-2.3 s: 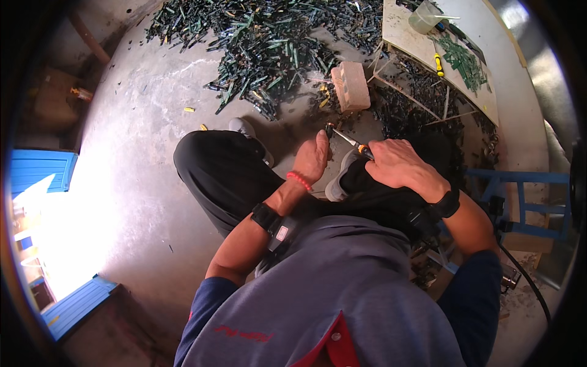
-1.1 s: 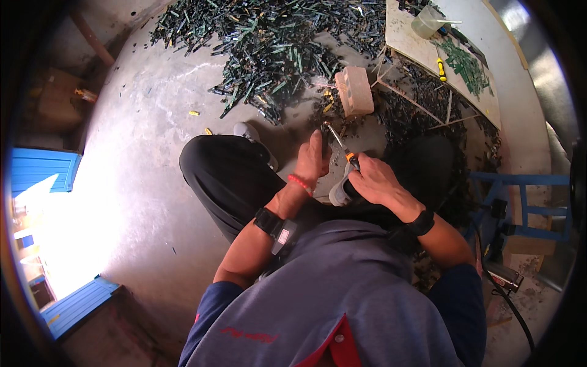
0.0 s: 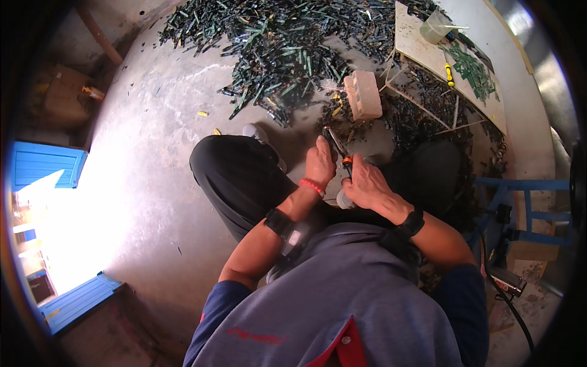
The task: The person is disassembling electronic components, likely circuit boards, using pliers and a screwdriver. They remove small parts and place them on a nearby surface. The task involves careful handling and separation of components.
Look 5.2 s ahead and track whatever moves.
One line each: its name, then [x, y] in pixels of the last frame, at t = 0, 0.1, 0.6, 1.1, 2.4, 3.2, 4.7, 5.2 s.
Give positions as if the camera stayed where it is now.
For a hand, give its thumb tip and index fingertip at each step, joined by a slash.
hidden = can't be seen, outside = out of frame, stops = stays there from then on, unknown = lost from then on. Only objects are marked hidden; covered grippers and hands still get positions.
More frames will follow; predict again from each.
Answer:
orange and black needle-nose pliers: [347, 159] [350, 157] [352, 159] [356, 159] [343, 153] [413, 98] [416, 47] [416, 47]
narrow black and green circuit board assembly: [327, 139] [328, 140] [332, 140] [334, 138] [322, 137] [326, 132] [364, 61] [354, 75]
left hand: [321, 135]/[332, 158] [320, 134]/[330, 155] [325, 134]/[334, 159] [326, 133]/[332, 158] [318, 134]/[326, 154] [319, 128]/[328, 147] [357, 59]/[365, 70] [351, 68]/[358, 76]
right hand: [348, 178]/[357, 166] [353, 174]/[361, 161] [358, 178]/[360, 164] [361, 178]/[364, 167] [351, 172]/[355, 158] [409, 115]/[418, 109] [381, 52]/[383, 49] [366, 69]/[369, 69]

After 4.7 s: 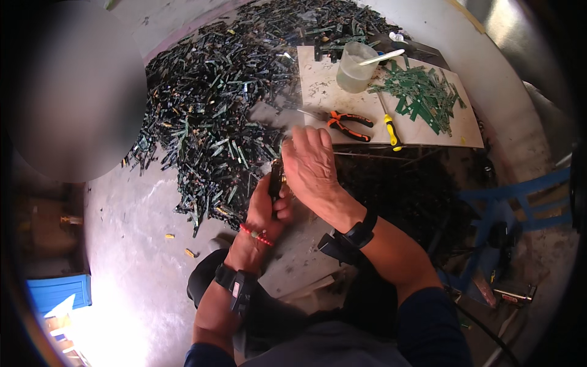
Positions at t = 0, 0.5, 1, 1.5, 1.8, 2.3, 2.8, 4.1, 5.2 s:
narrow black and green circuit board assembly: [275, 179] [273, 194] [267, 195] [272, 182] [273, 179] stops
left hand: [268, 174]/[279, 192] [268, 183]/[277, 195] [262, 185]/[270, 201] [263, 169]/[280, 198] [260, 169]/[279, 199] [265, 171]/[283, 198] [267, 174]/[285, 199] unknown
right hand: [291, 156]/[293, 147] [284, 181]/[288, 175] [275, 183]/[278, 180] [281, 163]/[270, 163] [282, 154]/[270, 153] [283, 150]/[275, 152] [281, 150]/[276, 156] [281, 154]/[274, 156] [276, 150]/[275, 149]

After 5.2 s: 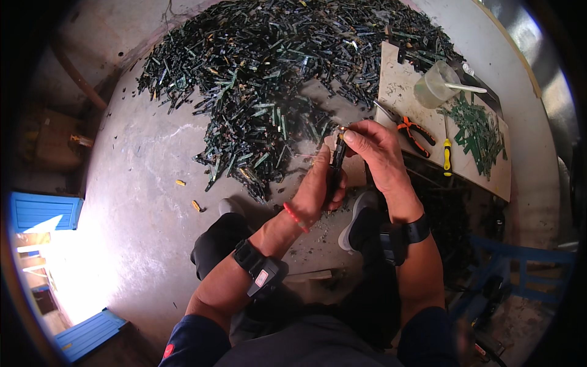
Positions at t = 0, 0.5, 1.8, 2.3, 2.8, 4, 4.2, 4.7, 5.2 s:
narrow black and green circuit board assembly: [337, 161] [340, 163] [328, 161] [334, 151] [348, 156] [342, 147] [341, 148] [335, 155] [329, 161]
left hand: [320, 144]/[342, 183] [322, 146]/[344, 184] [310, 139]/[332, 174] [301, 132]/[320, 171] [321, 143]/[323, 174] [315, 146]/[321, 184] [316, 148]/[321, 183] [309, 150]/[312, 182] [298, 148]/[305, 168]
right hand: [349, 133]/[344, 131] [357, 136]/[344, 129] [343, 159]/[333, 156] [359, 157]/[346, 142] [368, 163]/[354, 147] [361, 136]/[350, 132] [363, 136]/[350, 130] [358, 144]/[350, 140] [354, 155]/[352, 155]

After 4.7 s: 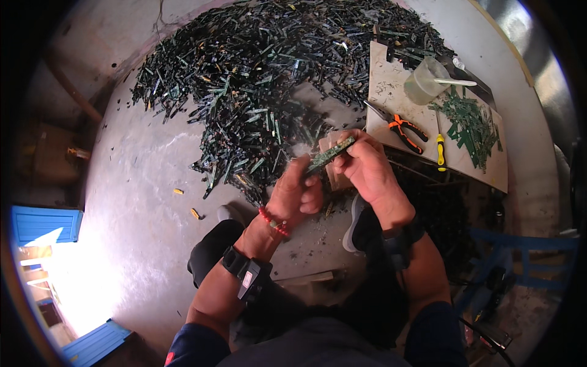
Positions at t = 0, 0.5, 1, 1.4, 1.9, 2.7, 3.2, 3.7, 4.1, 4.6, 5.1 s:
yellow and black screwdriver: [440, 139] [440, 139] [440, 139] [440, 139] [442, 141] [421, 187] [406, 189] [406, 191] [396, 190] [376, 188] [356, 196]
narrow black and green circuit board assembly: [327, 157] [322, 163] [327, 159] [322, 163] [332, 161] [321, 162] [319, 165] [316, 170] [311, 168] [309, 167] [296, 165]
left hand: [302, 153]/[306, 184] [291, 151]/[299, 171] [298, 138]/[308, 161] [302, 143]/[312, 160] [311, 143]/[321, 159] [297, 143]/[310, 156] [294, 146]/[306, 161] [290, 151]/[303, 163] [289, 152]/[299, 168] [293, 147]/[301, 161] [277, 141]/[286, 157]
right hand: [350, 145]/[342, 141] [346, 156]/[344, 156] [357, 159]/[357, 157] [395, 157]/[387, 152] [437, 150]/[443, 149] [438, 196]/[435, 184] [422, 199]/[424, 183] [421, 201]/[424, 184] [410, 200]/[414, 187] [396, 187]/[385, 179] [375, 202]/[359, 189]

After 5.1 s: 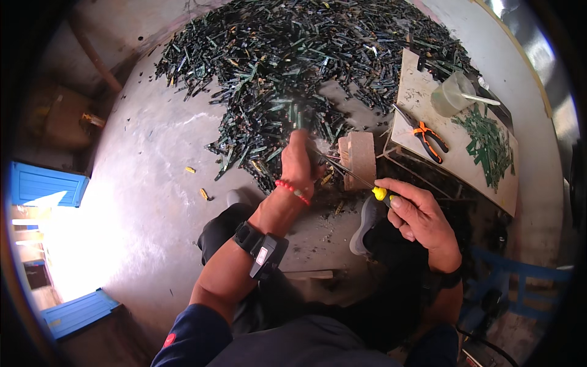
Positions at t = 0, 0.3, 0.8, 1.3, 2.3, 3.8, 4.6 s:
yellow and black screwdriver: [379, 193] [368, 191] [350, 197] [349, 196] [345, 196] [365, 195] [372, 201]
narrow black and green circuit board assembly: [319, 156] [312, 155] [305, 153] [303, 155] [306, 154] [298, 158] [299, 168]
left hand: [304, 129]/[310, 147] [290, 127]/[305, 145] [282, 121]/[296, 137] [291, 122]/[296, 142] [291, 121]/[295, 141] [308, 124]/[306, 148] [314, 131]/[310, 158]
right hand: [394, 202]/[380, 187] [383, 198]/[368, 186] [357, 212]/[351, 190] [359, 209]/[348, 188] [350, 209]/[346, 186] [375, 201]/[356, 187] [379, 208]/[363, 194]

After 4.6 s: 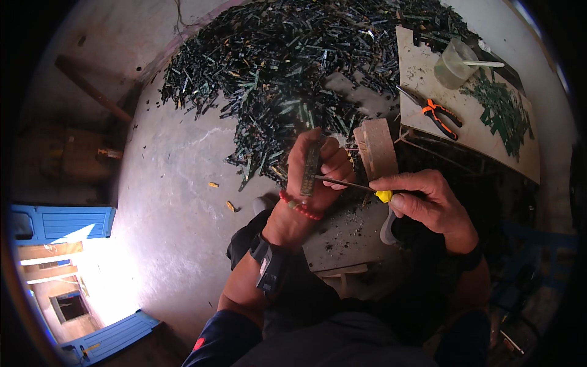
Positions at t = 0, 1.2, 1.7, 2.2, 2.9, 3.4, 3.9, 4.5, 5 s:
yellow and black screwdriver: [383, 195] [387, 192] [391, 192] [387, 197] [373, 189] [369, 190] [367, 188] [364, 187] [358, 193]
narrow black and green circuit board assembly: [310, 170] [319, 172] [315, 165] [318, 172] [314, 156] [312, 161] [315, 159] [311, 152] [309, 146]
left hand: [318, 131]/[319, 158] [326, 138]/[329, 166] [324, 135]/[325, 161] [330, 138]/[330, 165] [314, 132]/[317, 155] [303, 135]/[320, 142] [297, 131]/[314, 137] [313, 132]/[318, 140] [288, 123]/[303, 129]
right hand: [395, 199]/[377, 187] [400, 195]/[378, 183] [405, 195]/[381, 185] [401, 200]/[377, 191] [381, 196]/[365, 180] [378, 193]/[360, 183] [378, 190]/[358, 181] [376, 187]/[356, 177] [363, 200]/[353, 183]

